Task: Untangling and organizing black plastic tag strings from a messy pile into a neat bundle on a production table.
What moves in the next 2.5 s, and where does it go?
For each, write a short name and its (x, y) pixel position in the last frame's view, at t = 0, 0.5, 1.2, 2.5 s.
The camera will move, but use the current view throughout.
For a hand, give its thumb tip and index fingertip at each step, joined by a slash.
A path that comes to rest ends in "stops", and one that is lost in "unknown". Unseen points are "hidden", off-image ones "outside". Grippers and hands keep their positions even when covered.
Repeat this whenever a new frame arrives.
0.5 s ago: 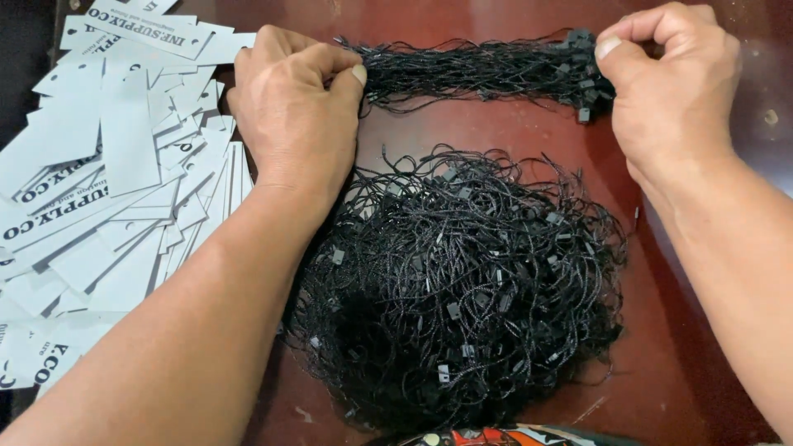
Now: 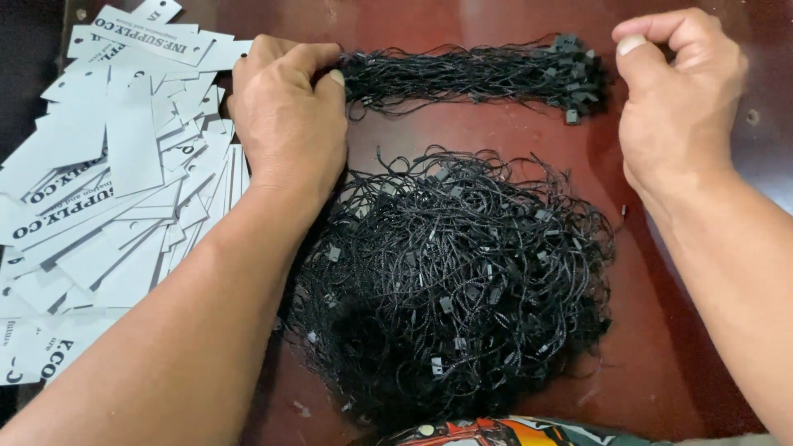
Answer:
black plastic tag string: hidden (545, 218) (547, 206) (571, 217)
left hand: (332, 75)/(341, 55) (471, 242)/(485, 214) (487, 255)/(479, 226) (553, 284)/(577, 173)
right hand: (631, 46)/(619, 35) (588, 234)/(575, 219) (568, 220)/(563, 214) (598, 232)/(577, 209)

